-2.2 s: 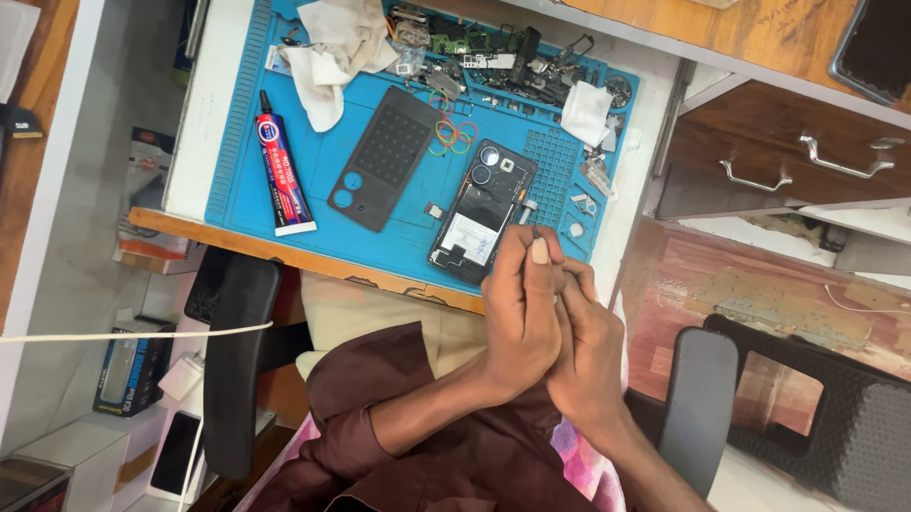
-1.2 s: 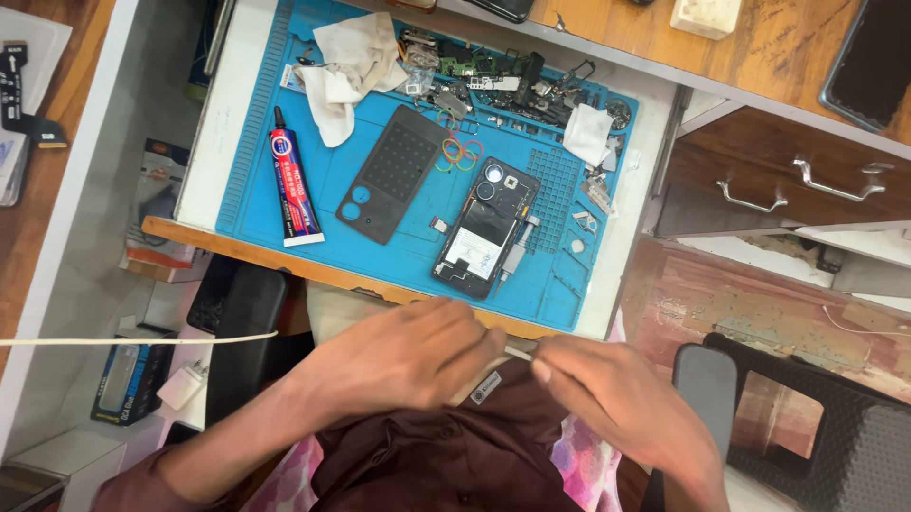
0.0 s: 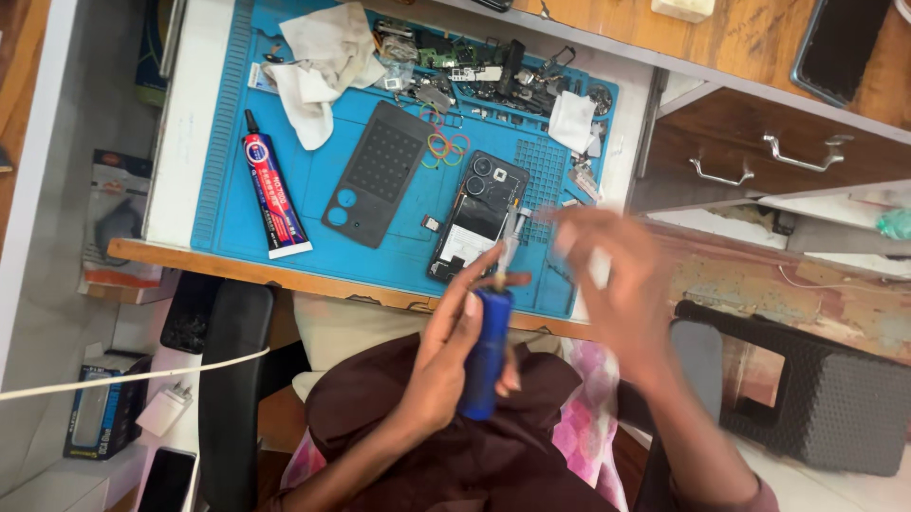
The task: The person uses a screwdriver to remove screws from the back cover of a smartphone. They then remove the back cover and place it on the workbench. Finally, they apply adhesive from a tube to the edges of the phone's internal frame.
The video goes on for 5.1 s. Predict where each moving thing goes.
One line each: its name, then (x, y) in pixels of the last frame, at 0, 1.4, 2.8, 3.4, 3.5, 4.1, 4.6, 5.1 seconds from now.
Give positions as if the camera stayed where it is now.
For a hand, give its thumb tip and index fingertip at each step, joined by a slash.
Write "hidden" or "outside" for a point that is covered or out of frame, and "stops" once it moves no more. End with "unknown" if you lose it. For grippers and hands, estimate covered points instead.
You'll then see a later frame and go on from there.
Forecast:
blue-handled rotary screwdriver tool: (487, 346) (385, 282) (403, 279) (407, 277) (404, 278) stops
small metal blade: hidden (570, 317) (548, 273) (537, 287) (522, 296) (512, 298) (529, 288) (576, 284)
left hand: (469, 301)/(494, 251) (430, 323)/(437, 285) (436, 308)/(447, 277) (435, 301)/(447, 277) (434, 302)/(455, 276) (424, 305)/(442, 279) stops
right hand: (560, 243)/(550, 236) (611, 302)/(582, 299) (575, 269)/(563, 258) (567, 282)/(552, 271) (548, 294)/(534, 283) (539, 295)/(525, 284) (558, 287)/(543, 275) (599, 277)/(585, 268)

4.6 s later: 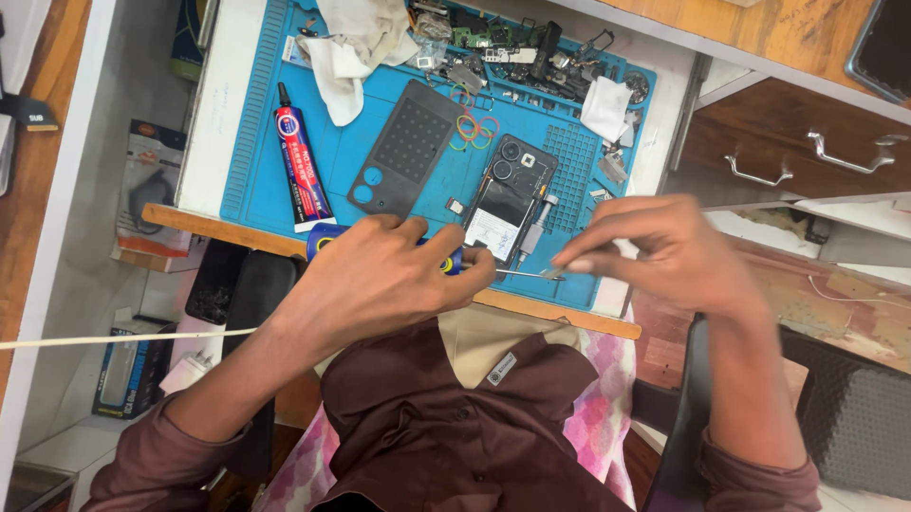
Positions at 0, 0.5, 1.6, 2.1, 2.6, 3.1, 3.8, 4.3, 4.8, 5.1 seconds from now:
blue-handled rotary screwdriver tool: (421, 256) (420, 257) (417, 248) (404, 247) (393, 238) (418, 260) (436, 339) (426, 365) (415, 386) (412, 353)
small metal blade: (551, 270) (601, 269) (565, 291) (554, 266) (542, 265) (602, 169) hidden hidden hidden hidden
left hand: (446, 278)/(461, 257) (448, 277)/(462, 258) (440, 268)/(464, 247) (443, 283)/(453, 248) (430, 269)/(433, 237) (459, 253)/(458, 235) (497, 282)/(482, 318) (486, 302)/(472, 338) (477, 327)/(464, 362) (450, 279)/(452, 315)
right hand: (581, 271)/(566, 258) (625, 263)/(611, 253) (592, 289)/(573, 276) (579, 263)/(564, 251) (573, 261)/(560, 252) (614, 173)/(614, 158) (541, 264)/(516, 242) (548, 265)/(537, 256) (739, 152)/(735, 152) (754, 204)/(742, 176)

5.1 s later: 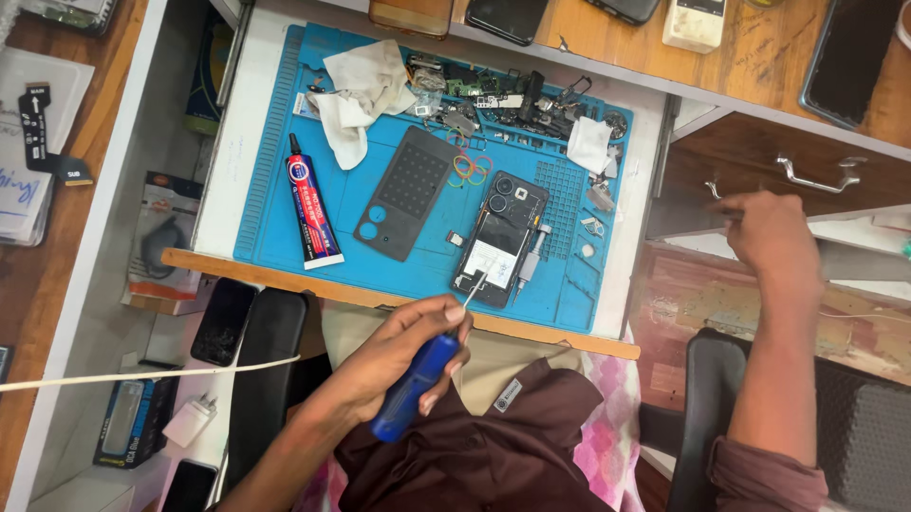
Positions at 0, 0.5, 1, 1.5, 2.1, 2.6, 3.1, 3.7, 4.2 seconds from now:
blue-handled rotary screwdriver tool: (420, 380) (509, 266) (602, 86) outside outside outside stops
light blue phone back cover with dark inner side: (406, 193) (406, 193) (406, 193) (406, 193) (408, 180) (377, 182) (401, 192) (400, 192) (421, 188)
red and blue adhesive tube: (310, 209) (310, 209) (310, 209) (310, 209) (310, 209) (310, 209) (310, 209) (283, 174) (235, 181)
small grey precision screwdriver: (532, 262) (532, 262) (532, 262) (532, 262) (532, 262) (532, 262) (541, 260) (566, 260) (566, 260)
smartphone in dark grey case: (626, 9) (626, 9) (626, 9) outside outside outside stops
left hand: (453, 306)/(457, 340) (500, 213)/(503, 188) (534, 129)/(541, 73) (512, 64)/(551, 5) (431, 167)/(426, 139) (411, 223)/(351, 152) (386, 222)/(376, 177) (419, 224)/(402, 170) (417, 212)/(400, 196)
right hand: (729, 225)/(715, 200) (518, 270)/(503, 210) (582, 101)/(607, 39) outside outside (515, 210)/(547, 173) (529, 226)/(531, 195) (272, 215)/(293, 188) (231, 211)/(242, 150)

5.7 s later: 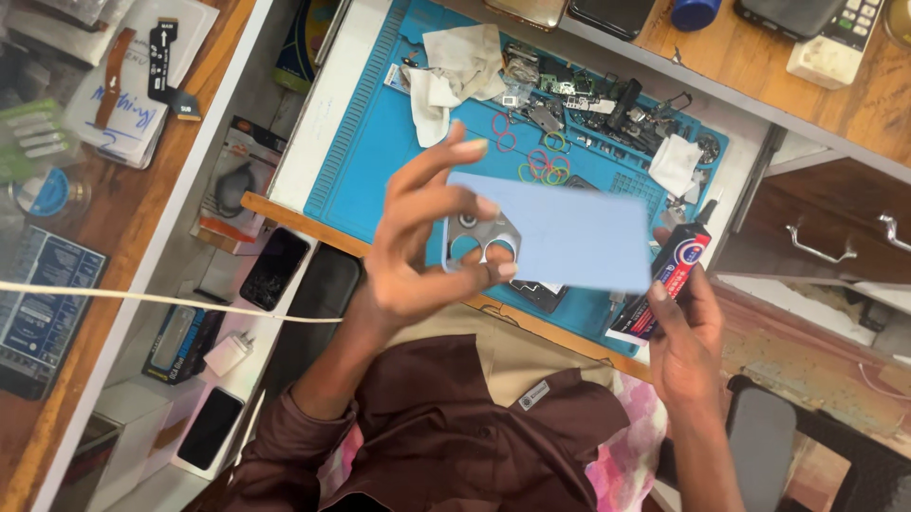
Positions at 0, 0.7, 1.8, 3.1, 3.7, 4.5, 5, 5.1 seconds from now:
light blue phone back cover with dark inner side: (547, 235) (464, 246) (487, 235) (442, 251) (444, 244) stops
red and blue adhesive tube: (665, 280) (649, 287) (645, 285) (642, 286) (596, 304) (672, 299) (636, 310) (653, 303)
left hand: (517, 265)/(507, 273) (465, 174)/(472, 170) (488, 208)/(473, 125) (465, 189)/(455, 182) (448, 192)/(442, 157) (520, 234)/(507, 240) (515, 249)/(540, 234) (479, 195)/(494, 190)
right hand: (652, 287)/(666, 245) (647, 288)/(650, 247) (638, 282)/(643, 241) (635, 284)/(637, 243) (576, 325)/(580, 278) (655, 318)/(677, 281) (628, 324)/(642, 285) (640, 318)/(658, 283)

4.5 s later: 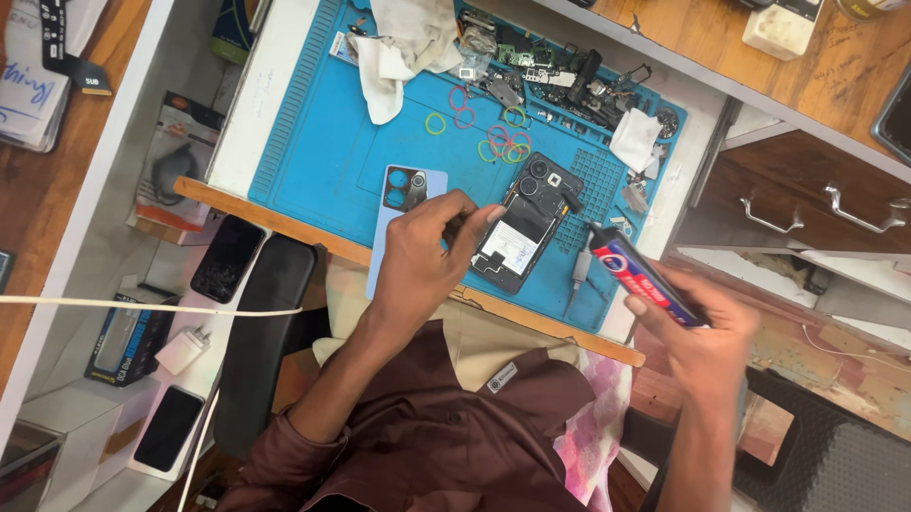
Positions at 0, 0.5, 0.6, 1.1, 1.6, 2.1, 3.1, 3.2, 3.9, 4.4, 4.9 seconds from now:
red and blue adhesive tube: (643, 282) (607, 292) (624, 285) (699, 215) (617, 166) (606, 167) (619, 172) (620, 173) (639, 182) (652, 193) (658, 201)
left hand: (488, 219)/(474, 226) (483, 236)/(509, 219) (442, 179)/(458, 173) (531, 270)/(523, 255) (522, 270)/(514, 235) (528, 271)/(521, 237) stops
right hand: (627, 303)/(648, 265) (600, 310)/(614, 270) (612, 304)/(630, 267) (736, 205)/(704, 199) (623, 151)/(614, 145) (616, 152)/(599, 147) (629, 153)/(610, 153) (631, 154)/(611, 153) (648, 163)/(627, 170) (664, 172)/(642, 181) (670, 182)/(649, 189)

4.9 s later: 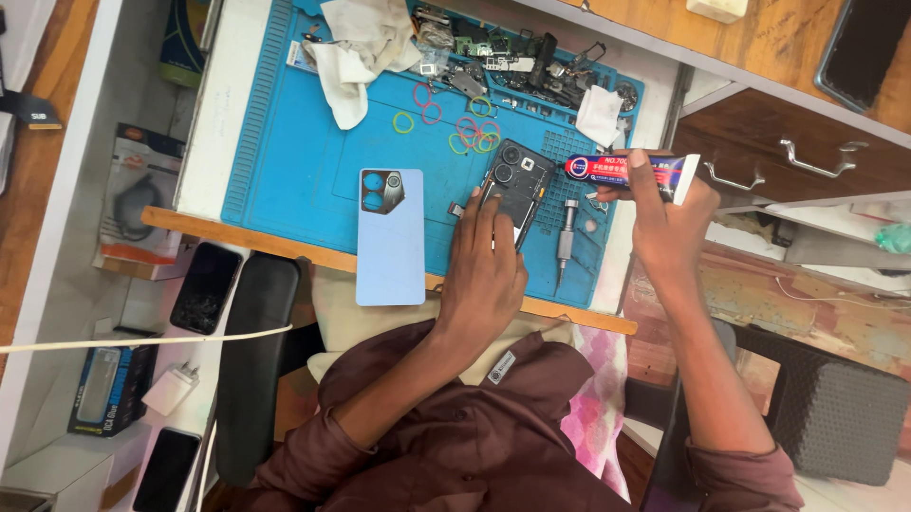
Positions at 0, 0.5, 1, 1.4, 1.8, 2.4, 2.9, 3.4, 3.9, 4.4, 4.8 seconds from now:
red and blue adhesive tube: (628, 172) (625, 182) (613, 193) (608, 210) (606, 221) (609, 240) (610, 257) (610, 265) (570, 187) (548, 163) (542, 165)
black smartphone with exposed internals: (505, 208) (505, 208) (506, 206) (511, 205) (513, 198) stops
left hand: (512, 257)/(506, 225) (524, 255)/(507, 217) (480, 268)/(495, 207) (497, 277)/(496, 200) (510, 272)/(496, 199) (522, 266)/(513, 190) (525, 267)/(511, 182) (524, 270)/(504, 186) (510, 267)/(483, 203) stops
right hand: (637, 151)/(618, 162) (632, 158)/(613, 173) (618, 172)/(601, 175) (612, 189)/(600, 195) (609, 201)/(595, 208) (614, 223)/(599, 227) (617, 239)/(599, 244) (623, 249)/(606, 252) (580, 178)/(569, 163) (554, 155)/(547, 141) (548, 155)/(541, 144)

